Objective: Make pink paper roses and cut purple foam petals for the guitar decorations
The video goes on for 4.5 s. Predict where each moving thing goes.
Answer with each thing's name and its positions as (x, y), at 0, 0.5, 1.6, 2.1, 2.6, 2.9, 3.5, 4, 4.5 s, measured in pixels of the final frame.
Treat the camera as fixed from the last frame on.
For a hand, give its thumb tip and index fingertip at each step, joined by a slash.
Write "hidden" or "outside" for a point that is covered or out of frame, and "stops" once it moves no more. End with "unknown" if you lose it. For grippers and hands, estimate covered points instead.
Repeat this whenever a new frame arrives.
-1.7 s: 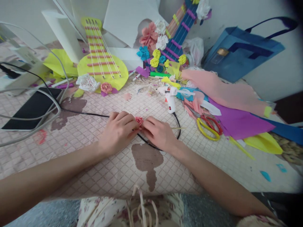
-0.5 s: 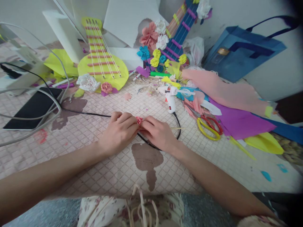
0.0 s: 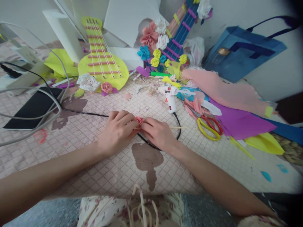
thin wooden skewer: (174, 128) (174, 128) (174, 128) (176, 130) (152, 127) (195, 114) (176, 112) stops
white hot glue gun: (170, 96) (170, 96) (170, 96) (170, 96) (170, 96) (170, 96) (170, 95) (179, 102) (168, 124)
right hand: (140, 130)/(140, 130) (140, 130)/(140, 131) (142, 127)/(142, 128) (145, 128)/(145, 128) (159, 128)/(158, 131) (197, 130)/(195, 131) (169, 107)/(172, 102) (178, 114)/(181, 118) (169, 140)/(163, 141)

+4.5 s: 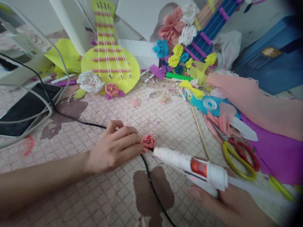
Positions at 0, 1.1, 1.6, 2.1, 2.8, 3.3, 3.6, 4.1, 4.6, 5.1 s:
white hot glue gun: (195, 169) (189, 165) hidden hidden (204, 168) (206, 134) (199, 116) (196, 119) stops
left hand: (142, 147)/(143, 148) (141, 146)/(141, 148) (142, 147)/(142, 147) (144, 147)/(143, 146) (145, 145)/(146, 133) (139, 138)/(145, 128) (144, 140)/(148, 130) (141, 147)/(147, 133) (144, 142)/(146, 131) (146, 143)/(148, 131)
right hand: (188, 185)/(181, 187) (196, 201)/(189, 188) unknown

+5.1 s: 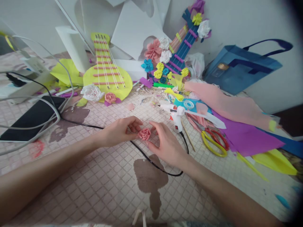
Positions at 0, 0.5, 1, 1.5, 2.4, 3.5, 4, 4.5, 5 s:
small pink paper rose: (145, 134) (145, 134) (145, 134) (145, 135) (144, 133) (138, 126) (139, 127) (125, 112) (124, 111)
left hand: (142, 135)/(142, 127) (141, 137)/(144, 126) (143, 139)/(144, 126) (145, 138)/(144, 125) (143, 138)/(148, 129) (140, 131)/(140, 121) (137, 131)/(140, 122) (125, 117)/(127, 108) (123, 117)/(126, 107)
right hand: (149, 141)/(148, 124) (146, 139)/(145, 125) (147, 139)/(144, 125) (155, 134)/(150, 134) (151, 136)/(148, 136) (194, 128)/(193, 131) (161, 127)/(158, 137) (159, 132)/(156, 133) (160, 135)/(154, 126)

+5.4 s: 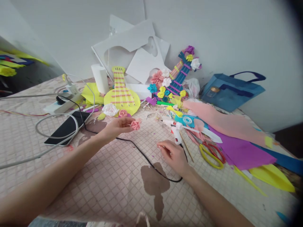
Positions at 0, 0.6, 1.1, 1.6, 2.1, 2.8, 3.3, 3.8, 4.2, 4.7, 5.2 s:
small pink paper rose: (135, 125) (136, 127) (137, 128) (136, 130) (139, 133) (149, 155) (147, 156) (147, 155) (146, 155) (136, 126) (131, 124)
left hand: (135, 129)/(137, 122) (135, 132)/(137, 124) (136, 133)/(138, 125) (136, 133)/(138, 126) (139, 138)/(141, 129) (148, 159)/(151, 150) (145, 161)/(150, 149) (143, 158)/(149, 145) (145, 160)/(154, 150) (135, 131)/(138, 123) (132, 125)/(132, 118)
right hand: (162, 148)/(156, 147) (153, 169)/(154, 164) (152, 160)/(152, 164) (159, 149)/(155, 150) (165, 145)/(160, 142) (161, 148)/(156, 145) (161, 148)/(156, 146) (162, 147)/(157, 145) stops

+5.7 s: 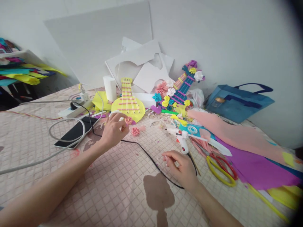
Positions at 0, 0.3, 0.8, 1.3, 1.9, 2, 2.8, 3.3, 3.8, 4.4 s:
white hot glue gun: (181, 138) (181, 138) (181, 138) (181, 138) (181, 138) (181, 138) (181, 137) (179, 129) stops
left hand: (129, 126)/(125, 130) (139, 136)/(139, 136) (169, 171)/(170, 170) (157, 148)/(153, 146) (153, 146)/(151, 147) (153, 146)/(152, 146) (156, 156)/(154, 158) (154, 154)/(156, 154) (149, 129)/(149, 132) (154, 115)/(160, 115)
right hand: (168, 158)/(162, 158) (168, 159)/(162, 159) (165, 164)/(160, 157) (167, 155)/(162, 151) (175, 160)/(171, 162) (180, 158)/(178, 162) (182, 147)/(182, 146) (179, 136)/(181, 138) (185, 149)/(180, 149) (179, 161)/(173, 159)

